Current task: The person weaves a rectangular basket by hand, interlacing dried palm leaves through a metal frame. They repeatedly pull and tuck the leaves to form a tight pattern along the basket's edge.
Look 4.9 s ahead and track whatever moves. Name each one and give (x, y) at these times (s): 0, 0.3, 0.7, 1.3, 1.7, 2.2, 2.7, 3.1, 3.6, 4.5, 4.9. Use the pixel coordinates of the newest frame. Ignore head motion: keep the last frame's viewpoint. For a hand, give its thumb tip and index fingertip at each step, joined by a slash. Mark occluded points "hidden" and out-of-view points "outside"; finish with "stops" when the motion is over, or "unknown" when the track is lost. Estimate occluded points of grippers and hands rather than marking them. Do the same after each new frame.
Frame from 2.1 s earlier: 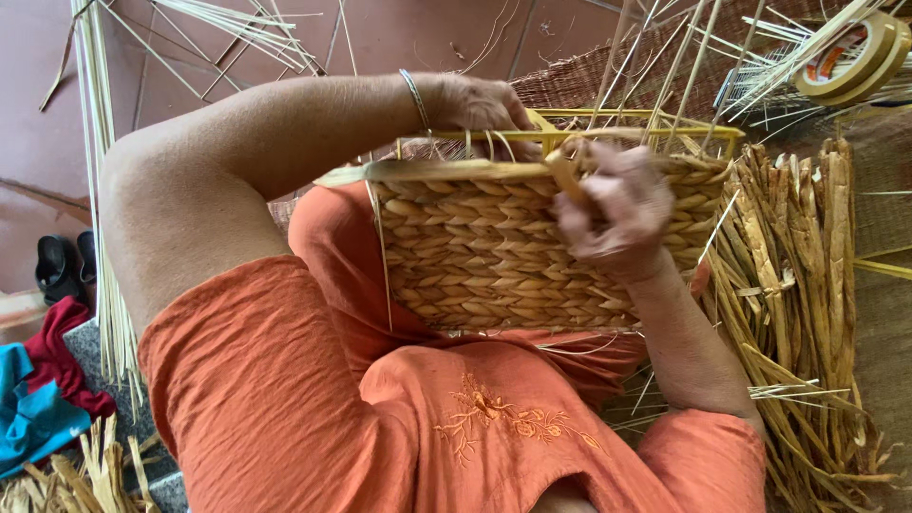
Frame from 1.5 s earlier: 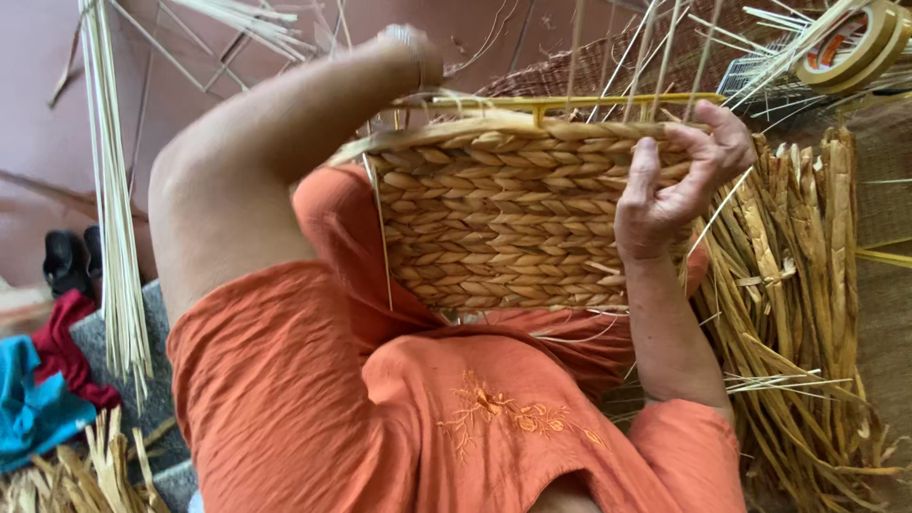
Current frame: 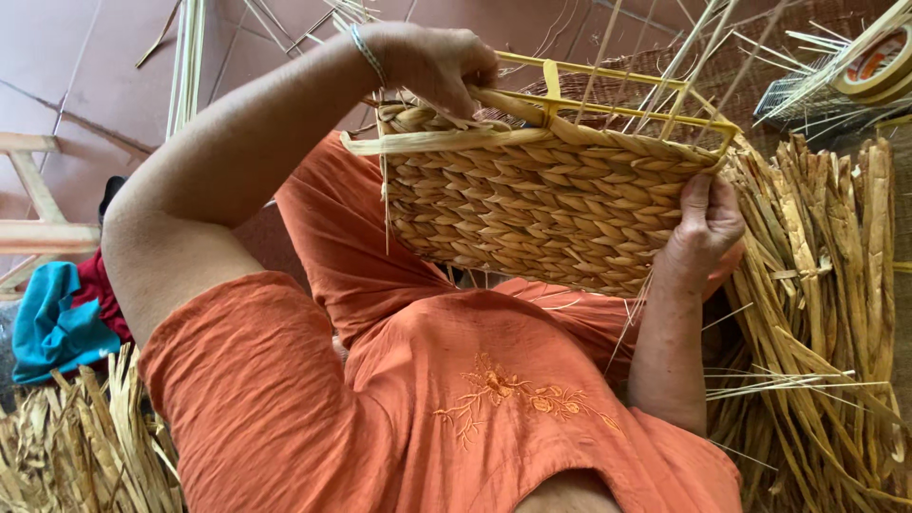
woven rectangular basket with yellow metal frame: (542, 192) (546, 194) (557, 198) (507, 188) (507, 173) stops
long dried leaf strand: (506, 104) (511, 99) (523, 124) (443, 94) (419, 86) (431, 103) outside (440, 156) (412, 55) (315, 59) (280, 73)
short dried leaf strand: (442, 141) (442, 141) (442, 141) (433, 109) (396, 94) (424, 79) (357, 76) (360, 69) (439, 151) (437, 136) (420, 32)
left hand: (459, 111)/(470, 104) (503, 97)/(493, 86) (548, 178)/(558, 171) (379, 91)/(378, 92) (395, 117)/(409, 103) (388, 108)/(391, 93) (505, 42)/(500, 42) (496, 103)/(495, 113) (413, 85)/(391, 34) (415, 138)/(416, 120) (433, 112)/(447, 85)
right hand: (702, 175)/(690, 173) (697, 185)/(689, 179) (698, 183)/(684, 186) (649, 150)/(670, 151) (517, 79)/(523, 59) (525, 94)/(513, 73) (518, 86)/(505, 80) (517, 68)/(511, 64) (502, 83)/(502, 83) (495, 75)/(483, 66) (489, 77)/(491, 78)

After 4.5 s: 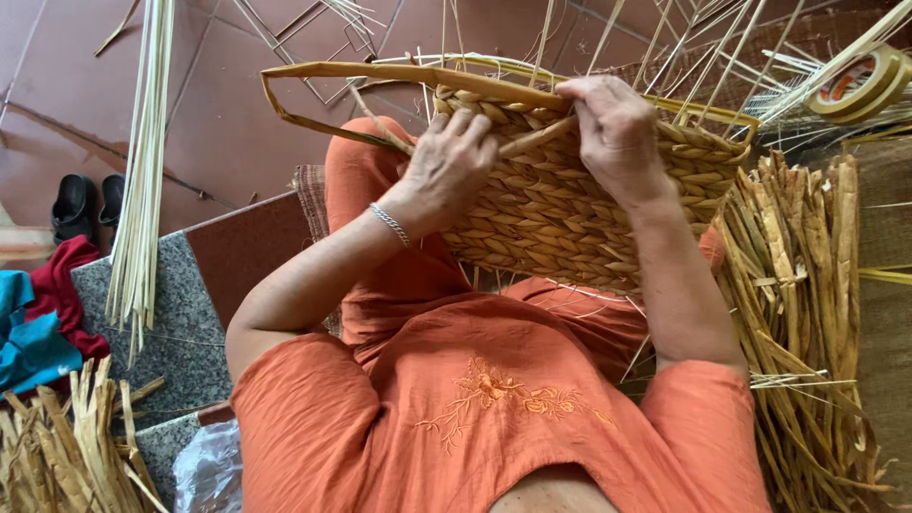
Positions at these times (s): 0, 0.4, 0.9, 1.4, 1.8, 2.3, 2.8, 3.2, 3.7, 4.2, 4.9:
woven rectangular basket with yellow metal frame: (574, 185) (582, 184) (580, 183) (576, 182) (577, 180) (583, 183) (579, 184) (583, 183) (577, 180) (583, 185) (593, 184)
long dried leaf strand: (392, 71) (359, 83) (376, 183) (372, 195) (363, 204) (494, 171) (480, 171) (488, 162) (477, 67) (451, 36) (429, 105)
short dried leaf strand: (499, 150) (504, 52) (470, 93) (473, 133) (475, 159) (472, 98) (451, 107) (438, 102) (383, 126) (434, 163) (455, 160)
left hand: (485, 151)/(486, 134) (524, 129)/(551, 105) (556, 97)/(546, 97) (570, 100)/(575, 76) (555, 67)/(557, 37) (523, 92)/(538, 101) (493, 109)/(489, 99) (468, 173)/(474, 151) (514, 81)/(521, 62) (505, 105)/(526, 105) (380, 115)/(352, 116)
right hand: (569, 95)/(560, 87) (568, 97)/(569, 98) (574, 104)/(574, 108) (572, 111)/(572, 110) (567, 114)/(568, 110) (569, 92)/(568, 95) (555, 97)/(558, 98) (552, 82)/(546, 78) (557, 94)/(549, 93) (548, 79)/(543, 81) (562, 81)/(561, 93)

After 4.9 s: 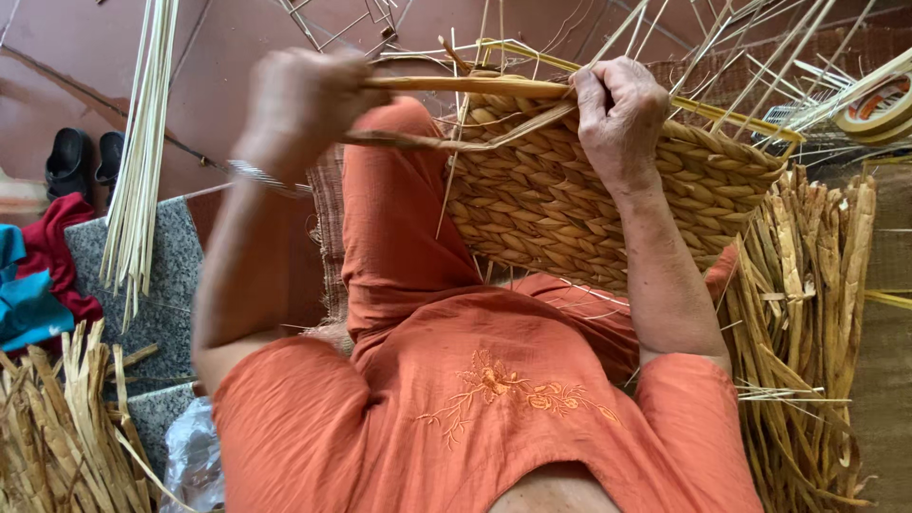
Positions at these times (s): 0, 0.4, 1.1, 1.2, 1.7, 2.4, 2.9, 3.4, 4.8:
woven rectangular basket with yellow metal frame: (606, 178) (585, 185) (601, 179) (600, 178) (594, 177) (595, 181) (602, 182) (609, 187) (643, 186)
long dried leaf strand: (442, 84) (356, 23) (452, 39) (445, 33) (411, 44) (426, 99) (480, 132) (517, 119) hidden
short dried leaf strand: (463, 144) (446, 162) (471, 103) (466, 84) (476, 37) (501, 1) (459, 29) (495, 78) (459, 50)
left hand: (389, 92)/(359, 90) outside (480, 101)/(480, 88) (479, 84)/(473, 74) (500, 72)/(502, 50) (544, 66)/(546, 31) (512, 122)/(523, 88) (483, 77)/(458, 76) (572, 136)/(589, 86)
right hand: (582, 69)/(580, 82) (559, 73)/(565, 88) (550, 91)/(546, 79) (546, 96)/(546, 85) (549, 78)/(540, 81) (553, 80)/(544, 81) (537, 77)/(535, 76) (549, 71)/(552, 67) (774, 217)/(785, 217)

